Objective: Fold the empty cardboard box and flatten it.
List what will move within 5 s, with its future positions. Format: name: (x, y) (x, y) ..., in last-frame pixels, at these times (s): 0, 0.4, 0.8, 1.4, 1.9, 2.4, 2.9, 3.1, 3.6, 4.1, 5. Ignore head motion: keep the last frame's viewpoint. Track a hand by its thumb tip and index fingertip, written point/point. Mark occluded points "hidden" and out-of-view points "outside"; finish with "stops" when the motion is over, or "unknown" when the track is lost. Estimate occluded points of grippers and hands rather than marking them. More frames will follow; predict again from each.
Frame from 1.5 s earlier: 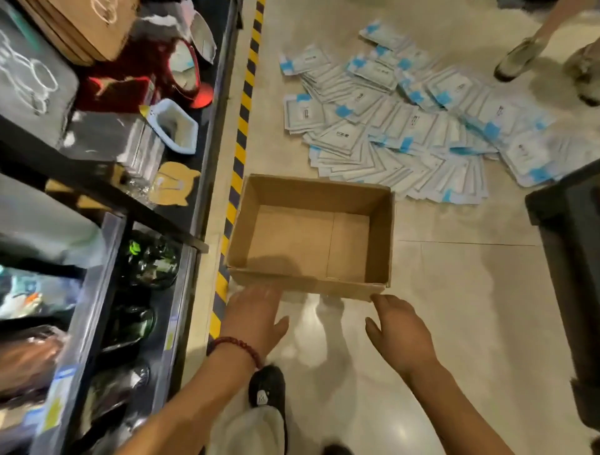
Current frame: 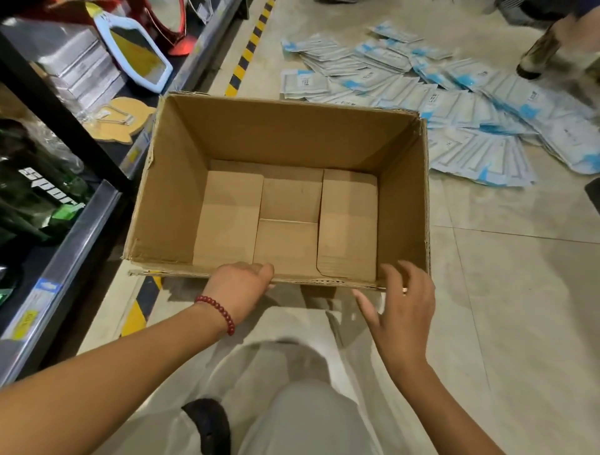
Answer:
yellow chicken cake cardboard box: (286, 192) (284, 189) (283, 215) (280, 235) (278, 245) (293, 231) (289, 207) (286, 209) (287, 215) (283, 193) (283, 197)
left hand: (264, 279)/(265, 268) (281, 270)/(267, 263) (294, 272)/(267, 272) (293, 319)/(280, 300) (278, 241)/(283, 202) (224, 141)/(245, 126) (221, 180)/(250, 137) (241, 206)/(250, 154) (250, 200)/(250, 86) (209, 241)/(234, 216) (234, 259)/(270, 203)
right hand: (358, 286)/(387, 272) (387, 279)/(401, 276) (388, 272)/(397, 277) (404, 256)/(450, 231) (427, 247)/(430, 242) (437, 238)/(442, 231) (420, 234)/(436, 213) (434, 194)/(439, 178) (408, 204)/(454, 157) (447, 233)/(440, 218) (399, 210)/(425, 194)

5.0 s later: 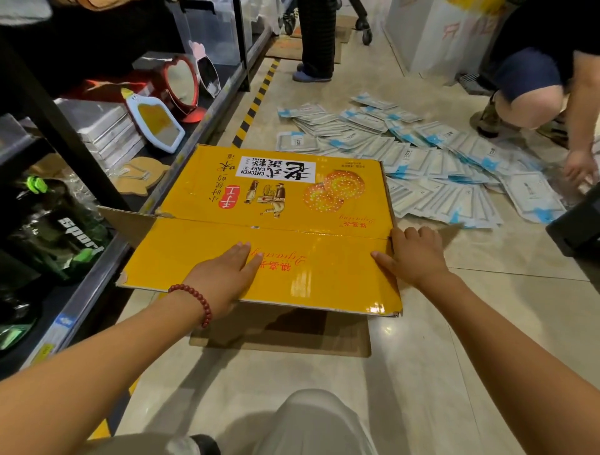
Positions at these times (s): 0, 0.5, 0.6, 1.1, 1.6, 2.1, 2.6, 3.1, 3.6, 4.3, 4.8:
yellow chicken cake cardboard box: (277, 239) (275, 233) (280, 232) (281, 228) (277, 229) (260, 243) (250, 256) (264, 260) (298, 243) (280, 237) (267, 242)
left hand: (234, 292)/(265, 244) (239, 273)/(232, 226) (211, 234)/(193, 210) (179, 224)/(157, 233) (202, 225)/(164, 208) (275, 245)/(265, 212) (290, 310)/(290, 257) (306, 337)/(307, 275) (290, 368)/(311, 279) (195, 281)/(254, 243) (251, 316)/(262, 249)
right hand: (372, 249)/(394, 236) (364, 253)/(395, 239) (363, 248)/(396, 238) (362, 241)/(395, 237) (380, 246)/(389, 237) (353, 293)/(362, 286) (367, 241)/(379, 241) (358, 242)/(392, 229) (368, 266)/(398, 279) (318, 267)/(338, 283) (304, 285)/(304, 302)

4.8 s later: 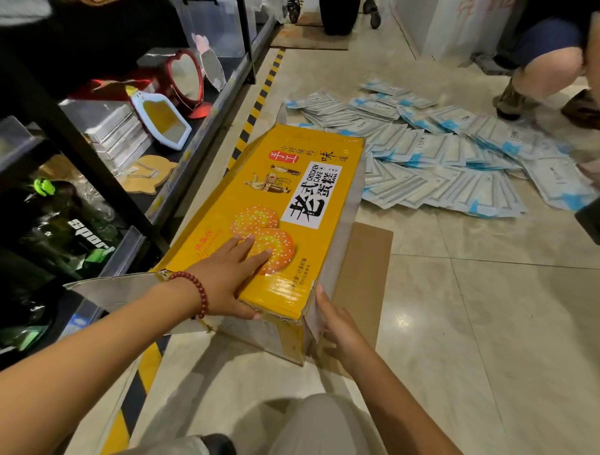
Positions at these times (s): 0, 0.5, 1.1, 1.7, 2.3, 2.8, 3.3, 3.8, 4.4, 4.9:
yellow chicken cake cardboard box: (277, 239) (291, 238) (280, 233) (277, 234) (279, 236) (269, 237) (264, 244) (269, 220) (286, 261) (270, 297)
left hand: (262, 316)/(271, 246) (263, 309)/(269, 241) (231, 201)/(232, 182) (260, 269)/(266, 239) (263, 266)/(269, 236) (258, 288)/(261, 264) (239, 315)/(253, 276) (317, 285)/(304, 197) (225, 384)/(267, 280) (202, 407)/(264, 324)
right hand: (316, 283)/(317, 300) (367, 288)/(387, 302) (274, 265)/(274, 283) (334, 232)/(322, 241) (365, 285)/(362, 319) (345, 175)/(335, 188) (373, 188)/(392, 189) (334, 169)/(321, 183) (388, 295)/(387, 283) (388, 321)/(391, 316)

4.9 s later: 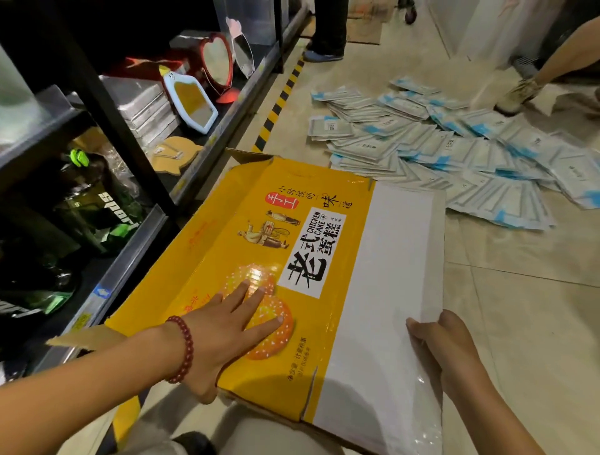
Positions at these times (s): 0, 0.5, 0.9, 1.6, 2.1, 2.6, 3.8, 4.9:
yellow chicken cake cardboard box: (291, 286) (279, 289) (276, 288) (290, 307) (289, 305) (289, 303) (237, 163) hidden
left hand: (217, 387)/(283, 312) (222, 401)/(285, 325) (234, 389)/(287, 312) (289, 374)/(308, 317) (232, 340)/(209, 305) (198, 342)/(174, 334) outside unknown
right hand: (408, 322)/(412, 318) (407, 337)/(411, 335) (402, 322)/(405, 320) (379, 357)/(388, 351) (369, 385)/(401, 389) (372, 375)/(399, 382) unknown

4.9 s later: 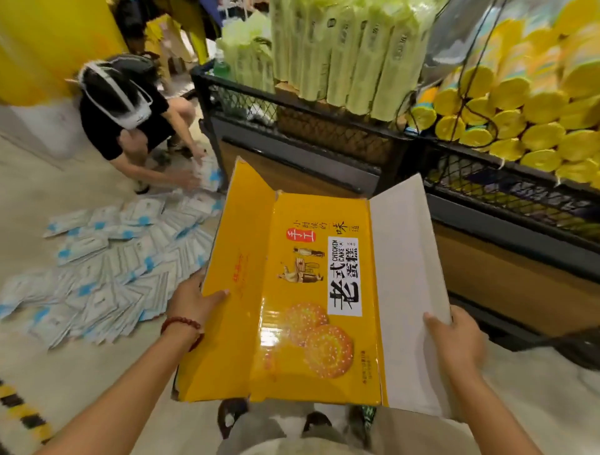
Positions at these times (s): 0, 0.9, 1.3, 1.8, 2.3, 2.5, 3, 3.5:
yellow chicken cake cardboard box: (314, 286) (409, 367) outside outside outside outside outside outside
left hand: (228, 289)/(220, 279) (370, 278)/(365, 275) (577, 445)/(569, 438) outside outside outside/(448, 454) (442, 454)/(442, 442) (410, 431)/(412, 412)
right hand: (430, 312)/(432, 310) outside outside outside outside outside outside outside

